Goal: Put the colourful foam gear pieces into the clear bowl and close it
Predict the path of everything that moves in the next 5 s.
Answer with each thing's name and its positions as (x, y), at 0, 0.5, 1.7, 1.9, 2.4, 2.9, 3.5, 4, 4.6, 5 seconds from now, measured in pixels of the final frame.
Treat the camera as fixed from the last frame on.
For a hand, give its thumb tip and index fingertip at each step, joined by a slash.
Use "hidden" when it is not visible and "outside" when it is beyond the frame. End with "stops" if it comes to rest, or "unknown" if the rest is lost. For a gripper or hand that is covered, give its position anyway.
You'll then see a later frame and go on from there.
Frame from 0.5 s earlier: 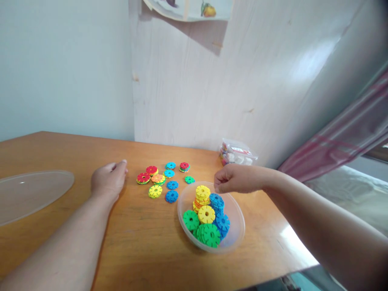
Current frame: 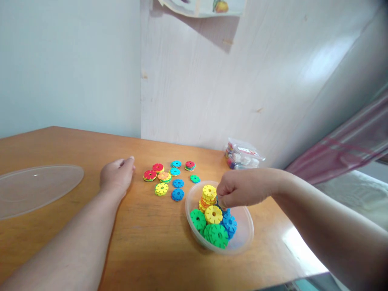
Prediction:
blue foam gear: (221, 205) (229, 224) hidden hidden hidden hidden hidden hidden hidden hidden
blue foam gear: (178, 194) (178, 194) (176, 195) (176, 195) (207, 187) (224, 203) hidden hidden hidden hidden
blue foam gear: (178, 184) (178, 184) (178, 184) (178, 184) (178, 184) (178, 184) (178, 184) (178, 184) (177, 185) (207, 181)
right hand: (226, 205)/(238, 205) (236, 221)/(249, 230) (176, 204)/(180, 193) (176, 200)/(182, 192) (212, 193)/(210, 185) (225, 192)/(223, 191) (175, 203)/(181, 191) (176, 200)/(180, 190) (179, 189)/(180, 186) (210, 178)/(206, 178)

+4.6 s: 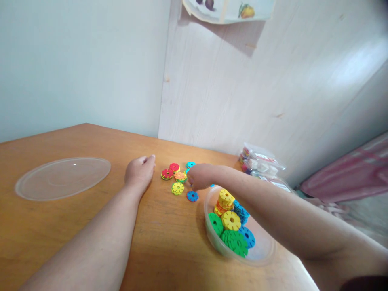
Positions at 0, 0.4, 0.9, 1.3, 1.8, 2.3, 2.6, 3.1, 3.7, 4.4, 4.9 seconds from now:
blue foam gear: (192, 185) (225, 185) (248, 221) (248, 234) hidden hidden hidden hidden hidden hidden hidden
blue foam gear: (192, 196) (192, 196) (192, 196) (192, 196) (192, 196) (194, 200) (195, 207) (195, 203) (188, 197) (249, 215) (248, 215)
right hand: (195, 190)/(196, 187) (229, 182)/(225, 182) (260, 217)/(253, 220) (227, 192)/(223, 193) (193, 201)/(197, 190) (192, 199)/(195, 192) (190, 203)/(197, 195) (190, 208)/(197, 198) (191, 197)/(192, 193) (259, 216)/(261, 219) (257, 221)/(246, 221)

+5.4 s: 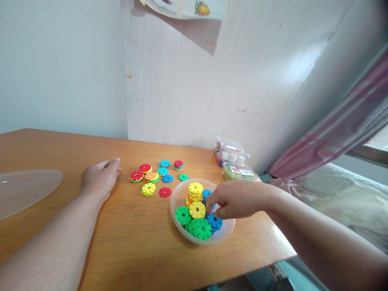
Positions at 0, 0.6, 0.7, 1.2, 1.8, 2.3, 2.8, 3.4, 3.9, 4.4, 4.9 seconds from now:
blue foam gear: (214, 212) (214, 223) (214, 223) (214, 223) (214, 223) (214, 223) hidden hidden hidden hidden hidden
blue foam gear: (167, 179) (167, 179) (167, 179) (165, 179) (167, 179) (215, 203) (214, 222) stops
blue foam gear: hidden hidden hidden hidden hidden (166, 179) (166, 179) (167, 181) (174, 175) (213, 194) (217, 200)
right hand: (221, 214)/(209, 215) (206, 183)/(203, 186) (199, 176)/(197, 177) (168, 181)/(177, 179) (170, 180)/(175, 178) (217, 197)/(221, 198) (200, 183)/(202, 184) (162, 187)/(173, 182) (174, 179)/(178, 176) (219, 188)/(224, 192) (221, 200)/(226, 205)

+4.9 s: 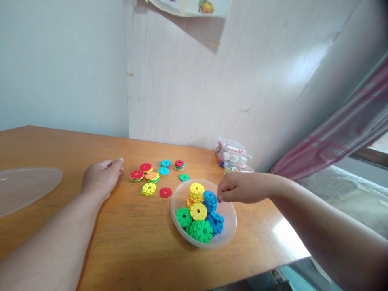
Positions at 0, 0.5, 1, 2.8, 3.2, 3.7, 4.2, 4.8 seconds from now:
blue foam gear: (218, 201) (214, 215) (213, 211) (209, 197) stops
light blue foam gear: (164, 171) (164, 171) (164, 171) (164, 171) (164, 171) (164, 171) (162, 171) (197, 177)
right hand: (223, 201)/(228, 207) (219, 221)/(217, 212) (221, 209)/(225, 213) (226, 203)/(223, 210) (210, 175)/(208, 178) (178, 176)/(172, 170) (167, 179)/(160, 171) (201, 185)/(195, 172)

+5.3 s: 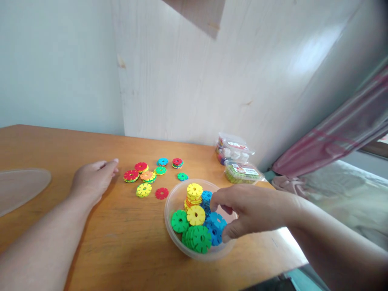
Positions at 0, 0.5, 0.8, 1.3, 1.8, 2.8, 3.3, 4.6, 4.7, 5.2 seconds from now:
light blue foam gear: (162, 161) (162, 161) (162, 161) (162, 161) (162, 161) (202, 198) (215, 229) (219, 233) stops
right hand: (227, 239)/(216, 217) (225, 216)/(219, 218) (229, 218)/(226, 227) (199, 180)/(194, 183) (168, 167)/(163, 157) (207, 208)/(201, 195) (224, 234)/(216, 217) (159, 168)/(161, 159) stops

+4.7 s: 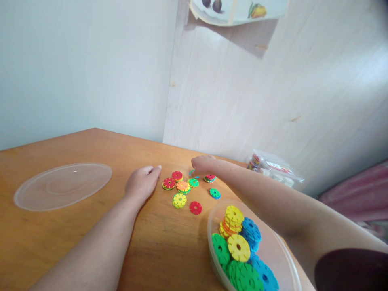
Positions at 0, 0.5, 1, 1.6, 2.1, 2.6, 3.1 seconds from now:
light blue foam gear: (193, 171) (195, 172) (236, 192) (270, 277) stops
green foam gear: (193, 183) (193, 183) (193, 183) (193, 183) (193, 183) (193, 183) (199, 175)
right hand: (191, 177)/(194, 168) (194, 176)/(195, 167) (240, 188)/(240, 189) (283, 265)/(275, 267) (240, 201)/(233, 200) (198, 188)/(191, 177) (202, 185)/(196, 176)

